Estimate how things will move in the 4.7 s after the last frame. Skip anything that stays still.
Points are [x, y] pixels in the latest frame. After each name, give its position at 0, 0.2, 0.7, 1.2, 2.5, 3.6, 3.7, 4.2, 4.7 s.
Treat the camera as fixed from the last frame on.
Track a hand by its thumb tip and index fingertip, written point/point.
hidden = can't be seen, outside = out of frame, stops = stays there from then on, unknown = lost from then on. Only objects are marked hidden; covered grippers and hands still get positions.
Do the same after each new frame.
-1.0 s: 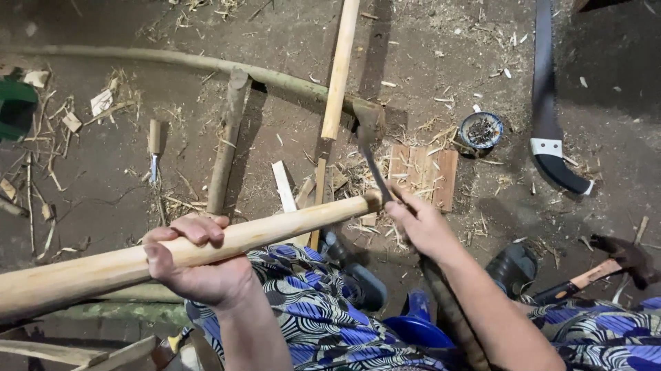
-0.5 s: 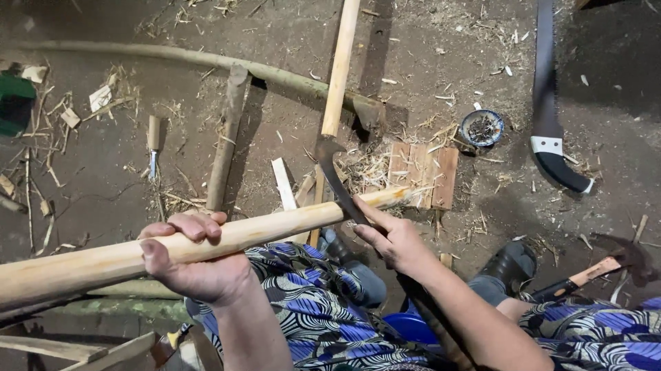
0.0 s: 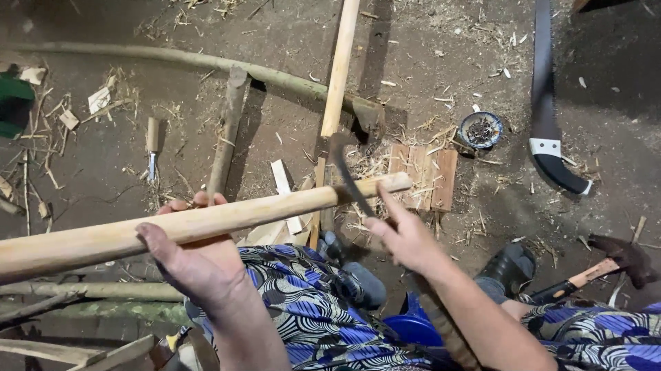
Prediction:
long peeled wooden pole: [201, 224] [207, 225] [208, 225] [209, 221] [247, 214] [215, 214] [216, 215] [201, 217] [230, 206]
hooked billhook knife with long handle: [369, 211] [361, 216] [377, 203] [351, 233] [363, 225] [375, 202] [375, 204] [388, 209] [394, 199]
left hand: [137, 225]/[161, 208] [134, 227]/[166, 210] [151, 224]/[175, 214] [152, 211]/[179, 210] [213, 193]/[241, 199] [146, 213]/[181, 203] [147, 214]/[180, 202] [256, 188]/[259, 188] [217, 190]/[206, 192]
right hand: [368, 215]/[381, 187] [358, 226]/[369, 185] [376, 211]/[375, 184] [344, 240]/[369, 191] [357, 234]/[363, 188] [380, 213]/[377, 179] [378, 214]/[376, 181] [382, 229]/[384, 217] [386, 220]/[389, 220]

